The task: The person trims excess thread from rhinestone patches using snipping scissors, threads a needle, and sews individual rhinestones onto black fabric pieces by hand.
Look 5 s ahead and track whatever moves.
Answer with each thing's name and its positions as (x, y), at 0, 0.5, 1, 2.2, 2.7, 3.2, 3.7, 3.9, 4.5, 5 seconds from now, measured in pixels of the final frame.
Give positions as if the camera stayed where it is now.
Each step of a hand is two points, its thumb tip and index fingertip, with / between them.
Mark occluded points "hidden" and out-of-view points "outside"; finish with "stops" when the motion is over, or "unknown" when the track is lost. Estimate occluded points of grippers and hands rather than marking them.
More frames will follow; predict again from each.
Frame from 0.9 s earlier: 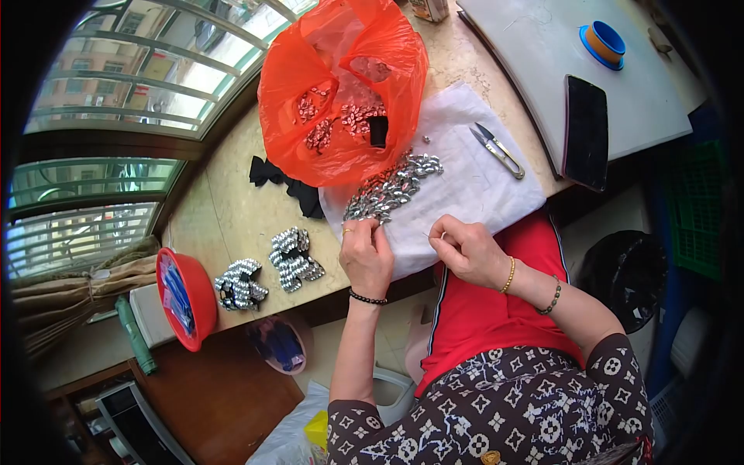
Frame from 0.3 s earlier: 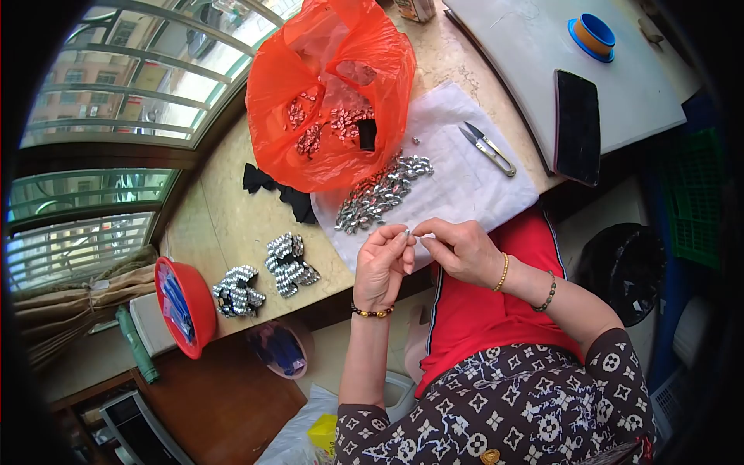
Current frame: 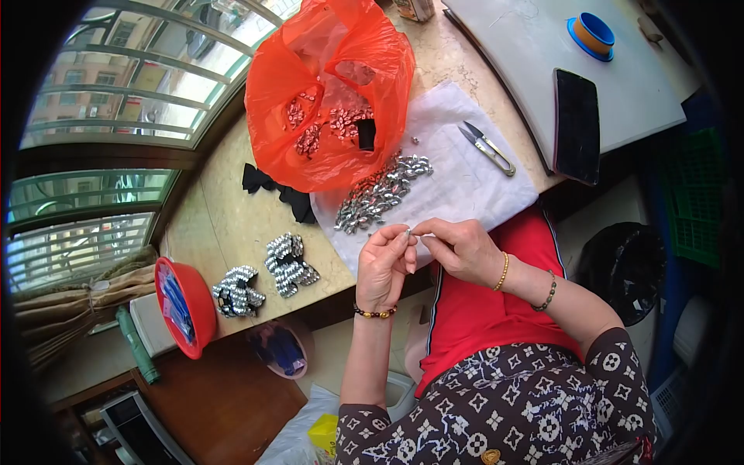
silver rhinestone bead: hidden hidden hidden (405, 238) (407, 237) (419, 240) hidden hidden hidden hidden
left hand: (401, 236)/(406, 226) (415, 243)/(416, 232) (402, 247)/(398, 238) (395, 238)/(400, 236) (400, 239)/(405, 235) (419, 251)/(416, 240) (388, 235)/(385, 223) (381, 227)/(381, 219) (396, 240)/(398, 233) (398, 242)/(402, 231)

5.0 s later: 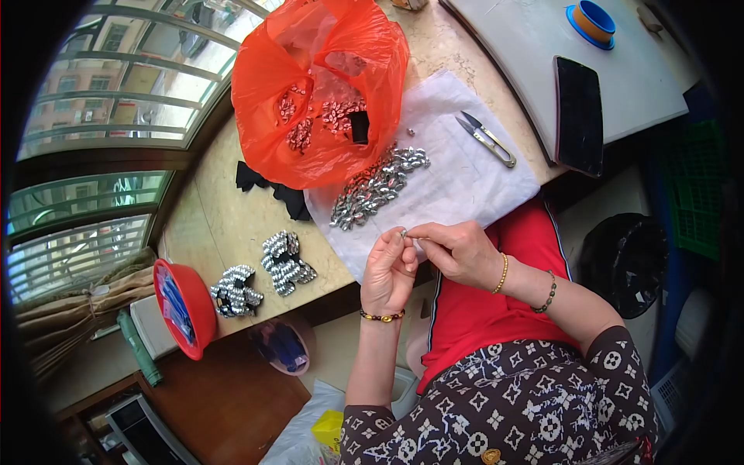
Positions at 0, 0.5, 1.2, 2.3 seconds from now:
sewing needle with thread: (406, 234) (415, 237) (458, 247) hidden
left hand: (395, 238)/(399, 227) (406, 242)/(406, 232) (449, 256)/(452, 248) (564, 284)/(573, 277)
right hand: (426, 243)/(418, 240) (430, 245)/(421, 240) (464, 237)/(466, 233) unknown

